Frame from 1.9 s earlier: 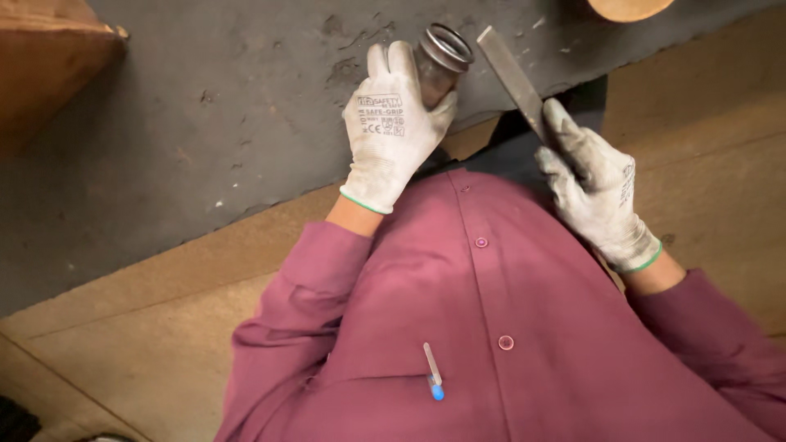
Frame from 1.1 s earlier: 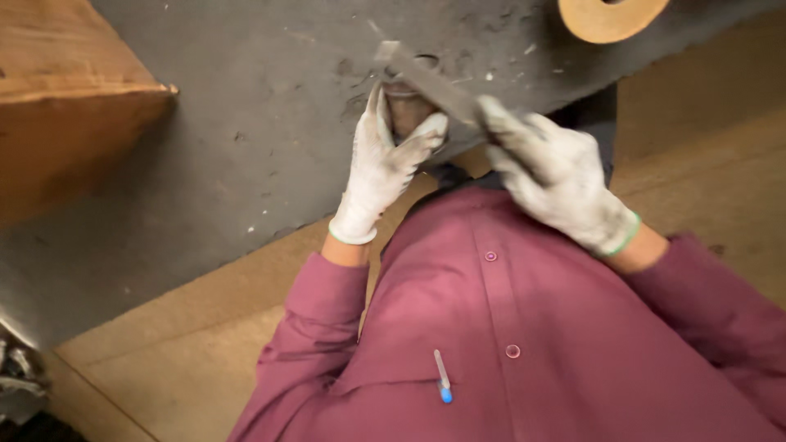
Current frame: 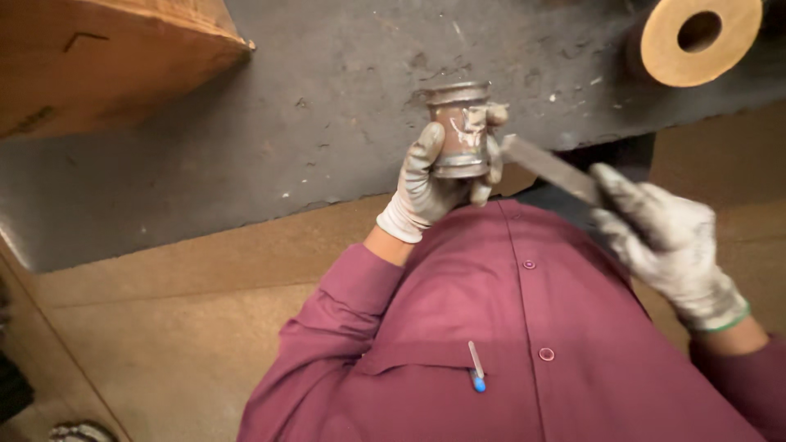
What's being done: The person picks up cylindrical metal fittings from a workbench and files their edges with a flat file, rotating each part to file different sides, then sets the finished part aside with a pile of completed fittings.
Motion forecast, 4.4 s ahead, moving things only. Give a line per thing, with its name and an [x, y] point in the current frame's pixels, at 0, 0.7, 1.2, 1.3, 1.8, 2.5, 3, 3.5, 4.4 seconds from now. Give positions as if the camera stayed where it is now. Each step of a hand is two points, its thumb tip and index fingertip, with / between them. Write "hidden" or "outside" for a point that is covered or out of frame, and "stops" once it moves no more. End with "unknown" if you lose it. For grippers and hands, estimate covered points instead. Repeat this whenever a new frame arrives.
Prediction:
flat metal file: [562, 174] [510, 180] [473, 171] [515, 179] [596, 149] [535, 192] [456, 194] [561, 180] [593, 99]
cylindrical metal fitting with tab: [459, 130] [451, 136] [479, 154] [472, 154] [463, 154] [489, 166] [494, 167] [482, 173] [450, 142]
left hand: [426, 129]/[495, 124] [406, 120]/[513, 124] [431, 132]/[541, 135] [432, 131]/[542, 139] [422, 125]/[529, 135] [458, 137]/[542, 147] [465, 135]/[546, 151] [455, 124]/[548, 145] [428, 154]/[474, 106]
right hand: [597, 200]/[598, 157] [575, 213]/[569, 166] [557, 208]/[558, 169] [561, 202]/[565, 167] [615, 187]/[619, 164] [562, 214]/[567, 178] [542, 222]/[551, 188] [601, 199]/[607, 175] [620, 146]/[628, 143]

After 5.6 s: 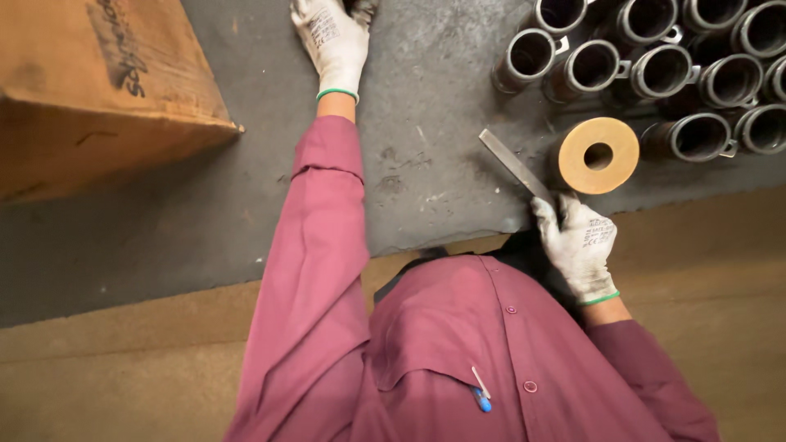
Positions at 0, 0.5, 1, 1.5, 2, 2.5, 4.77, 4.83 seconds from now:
flat metal file: [518, 168] [512, 187] [529, 181] [522, 198] [488, 187] [487, 190] hidden hidden
cylindrical metal fitting with tab: [524, 60] [524, 60] [493, 112] [457, 165] [454, 167] [449, 169] hidden hidden
right hand: [535, 200]/[550, 200] [534, 212]/[551, 210] [549, 213]/[558, 216] [540, 237]/[547, 233] [502, 201]/[508, 189] [500, 208]/[505, 194] [495, 201]/[501, 195] [494, 193]/[498, 187]

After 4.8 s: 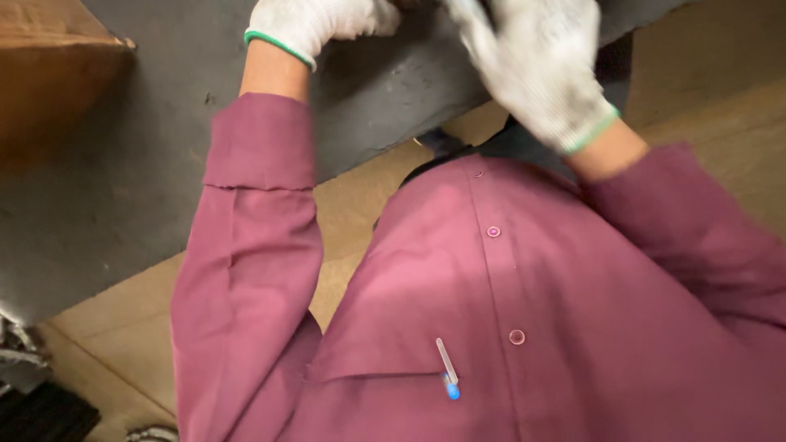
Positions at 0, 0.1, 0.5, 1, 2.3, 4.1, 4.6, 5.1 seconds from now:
flat metal file: hidden hidden hidden hidden outside [454, 40] [434, 43] [421, 44]
cylindrical metal fitting with tab: hidden hidden outside outside [418, 35] [374, 40] [383, 37] hidden
left hand: [391, 12]/[380, 12] [389, 14]/[380, 10] [378, 21]/[366, 3] [380, 25]/outside [432, 65]/outside [387, 49]/[339, 15] [399, 37]/[359, 36] unknown
right hand: [484, 25]/[491, 10] [479, 10]/outside [458, 4]/[459, 1] [468, 10]/outside [557, 44]/[576, 69] [494, 92]/[467, 38] [477, 89]/[451, 44] [483, 96]/[459, 52]

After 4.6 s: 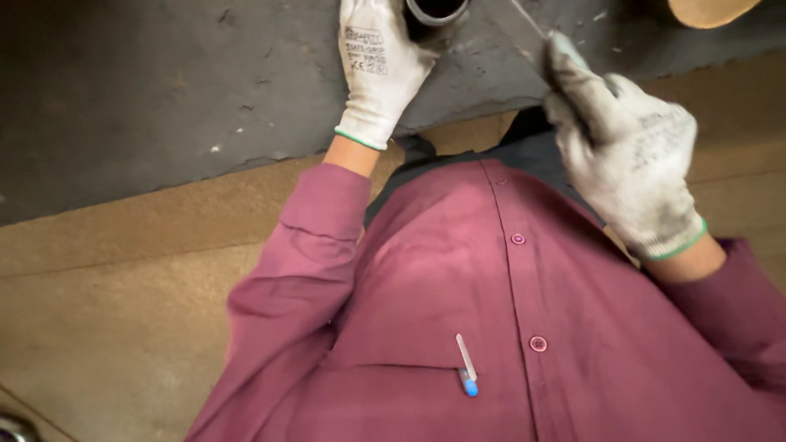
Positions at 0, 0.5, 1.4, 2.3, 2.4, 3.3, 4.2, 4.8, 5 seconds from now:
flat metal file: [526, 34] [501, 32] [591, 11] [562, 9] [562, 8] [566, 10] [393, 132] [521, 126] [527, 150]
cylindrical metal fitting with tab: [434, 15] hidden hidden [380, 53] [381, 53] [389, 121] [415, 115] [418, 121] [421, 120]
right hand: [549, 94]/[549, 40] [543, 104]/[541, 52] [591, 70]/[608, 19] [568, 71]/[600, 45] [569, 72]/[599, 48] [572, 74]/[604, 45] [508, 174]/[470, 127] [577, 168]/[554, 122] [591, 183]/[575, 143]

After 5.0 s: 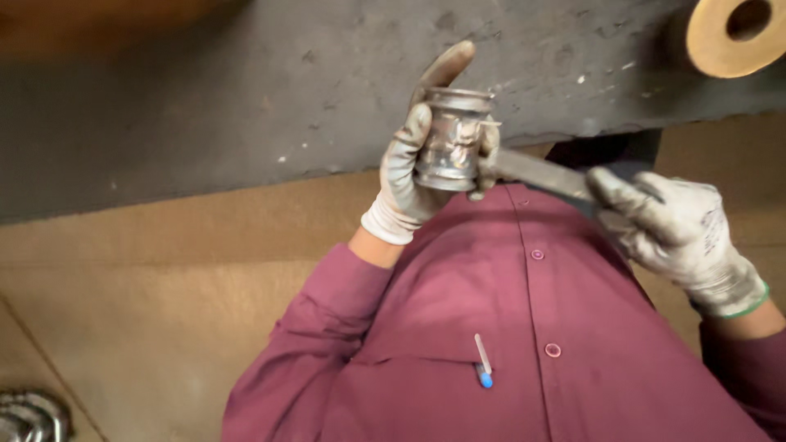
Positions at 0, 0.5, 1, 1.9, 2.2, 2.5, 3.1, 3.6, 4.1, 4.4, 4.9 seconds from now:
flat metal file: [553, 178] [530, 167] [454, 168] [620, 36] [602, 36] [605, 28] [599, 57] [632, 60] [542, 46] [611, 78] [598, 67]
cylindrical metal fitting with tab: [453, 140] [453, 146] [462, 152] [452, 114] [411, 51] outside outside outside hidden hidden hidden
cylindrical metal fitting with tab: hidden hidden hidden hidden outside outside outside outside [542, 61] [518, 80] [516, 81]
left hand: [412, 111]/[458, 53] [418, 118]/[478, 73] [426, 115]/[482, 78] [445, 129]/[431, 28] [438, 64]/[403, 8] outside outside outside [544, 99]/[515, 29] [553, 110]/[503, 41] [545, 114]/[496, 48]
right hand: [616, 213]/[598, 173] [585, 187]/[555, 145] [546, 197]/[515, 159] [640, 106]/[657, 69] [619, 101]/[642, 57] [619, 90]/[646, 42] [617, 102]/[643, 62] [637, 110]/[653, 83] [580, 147]/[593, 100] [616, 164]/[632, 120] [615, 167]/[624, 117]

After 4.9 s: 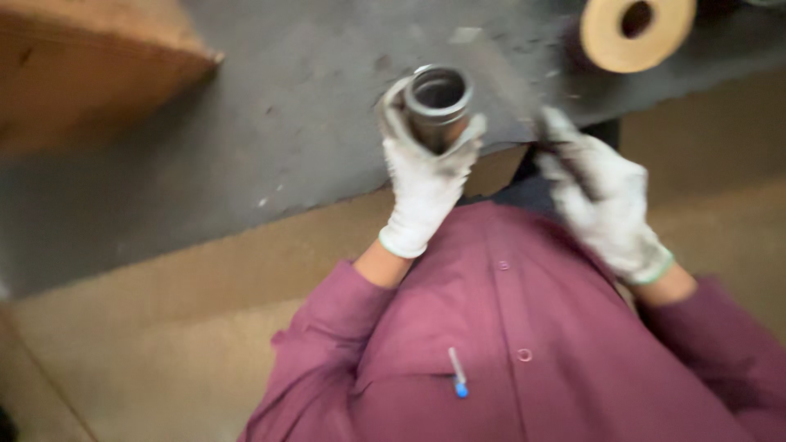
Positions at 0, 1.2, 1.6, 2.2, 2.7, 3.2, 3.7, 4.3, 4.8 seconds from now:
flat metal file: [506, 83] [526, 107] [471, 102] [431, 124] [360, 136] [409, 131] [564, 102] [546, 96] [409, 182]
cylindrical metal fitting with tab: [437, 107] [446, 109] [432, 117] [411, 125] [424, 125] [427, 130] [422, 147] [384, 145] [408, 163]
left hand: [475, 129]/[417, 82] [463, 127]/[412, 69] [459, 134]/[400, 88] [445, 155]/[395, 104] [458, 165]/[414, 106] [454, 171]/[428, 110] [463, 177]/[428, 106] [331, 122]/[408, 87] [351, 125]/[454, 118]
right hand: [546, 165]/[536, 122] [548, 184]/[551, 143] [532, 182]/[525, 130] [518, 191]/[504, 139] [490, 194]/[464, 145] [509, 202]/[486, 138] [574, 156]/[589, 123] [563, 154]/[570, 124] [493, 195]/[476, 145]

